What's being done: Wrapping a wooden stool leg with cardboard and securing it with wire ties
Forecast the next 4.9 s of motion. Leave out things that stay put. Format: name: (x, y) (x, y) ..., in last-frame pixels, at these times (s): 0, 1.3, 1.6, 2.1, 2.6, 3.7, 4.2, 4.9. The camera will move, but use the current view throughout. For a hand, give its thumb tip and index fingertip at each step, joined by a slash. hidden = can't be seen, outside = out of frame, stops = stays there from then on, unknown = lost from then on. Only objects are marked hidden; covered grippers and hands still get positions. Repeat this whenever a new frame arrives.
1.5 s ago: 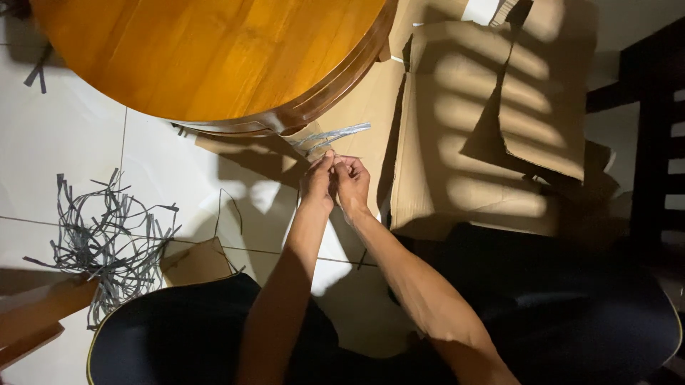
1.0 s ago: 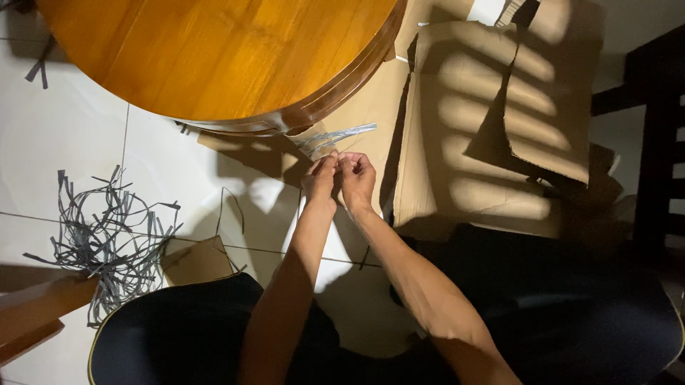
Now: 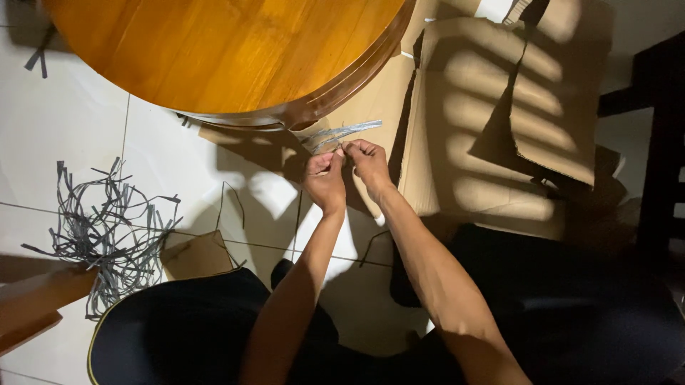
short dark wire tie: (340, 148) (341, 149) (340, 149) (351, 150) (348, 155) (276, 238) (223, 273) hidden
left hand: (343, 155)/(335, 156) (336, 161)/(334, 157) (336, 161)/(333, 157) (350, 152)/(347, 152) (344, 147)/(341, 149) (291, 224)/(286, 219) (246, 257)/(243, 256) (242, 246)/(225, 241)
right hand: (345, 145)/(343, 151) (351, 142)/(351, 145) (356, 142)/(355, 144) (356, 150)/(355, 152) (356, 156)/(357, 158) (328, 221)/(329, 216) (307, 272)/(294, 248) (314, 266)/(309, 252)

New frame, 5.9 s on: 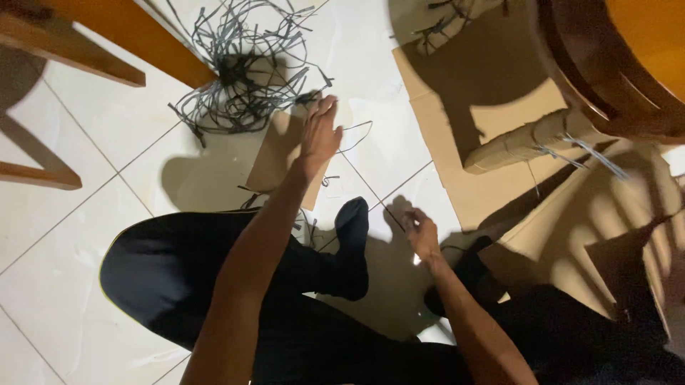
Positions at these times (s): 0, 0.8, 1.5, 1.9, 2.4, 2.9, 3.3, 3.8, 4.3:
long dark wire tie: hidden (422, 156) (531, 198) (485, 187) (478, 182) (465, 184) (467, 188) (486, 182) (489, 181)
left hand: (340, 129)/(337, 105) (352, 169)/(374, 118) (465, 184)/(471, 156) (462, 180)/(456, 166) (456, 175)/(458, 164) (455, 165)/(447, 167) (455, 173)/(456, 176) (477, 172)/(474, 176) (472, 174)/(468, 175)
right hand: (406, 219)/(404, 210) (452, 186)/(439, 188) (526, 218)/(528, 216) (483, 191)/(487, 177) (488, 180)/(490, 180) (475, 180)/(478, 181) (491, 196)/(482, 197) (476, 193)/(467, 193) (507, 188)/(503, 184)

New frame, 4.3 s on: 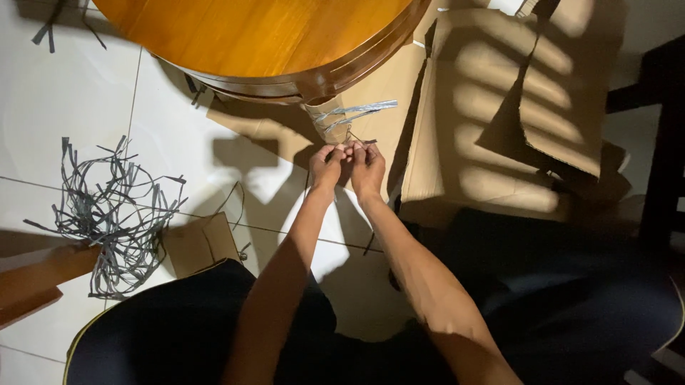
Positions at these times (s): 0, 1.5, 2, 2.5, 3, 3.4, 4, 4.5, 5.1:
long dark wire tie: (351, 145) (344, 143) (346, 147) (343, 151) (345, 154) (345, 165) (348, 147) stops
left hand: (342, 147)/(342, 149) (335, 147)/(339, 156) (333, 153)/(334, 164) (336, 166)/(333, 169) (345, 160)/(341, 161) (339, 160)/(338, 161) (341, 150)/(338, 149) (347, 149)/(340, 149) (351, 150)/(344, 149)
right hand: (358, 145)/(352, 145) (357, 147)/(355, 148) (365, 131)/(366, 132) (351, 125)/(354, 122) (352, 125)/(355, 120) (355, 124)/(358, 111) (348, 145)/(352, 146) (351, 156)/(356, 157) (353, 148)/(353, 147)

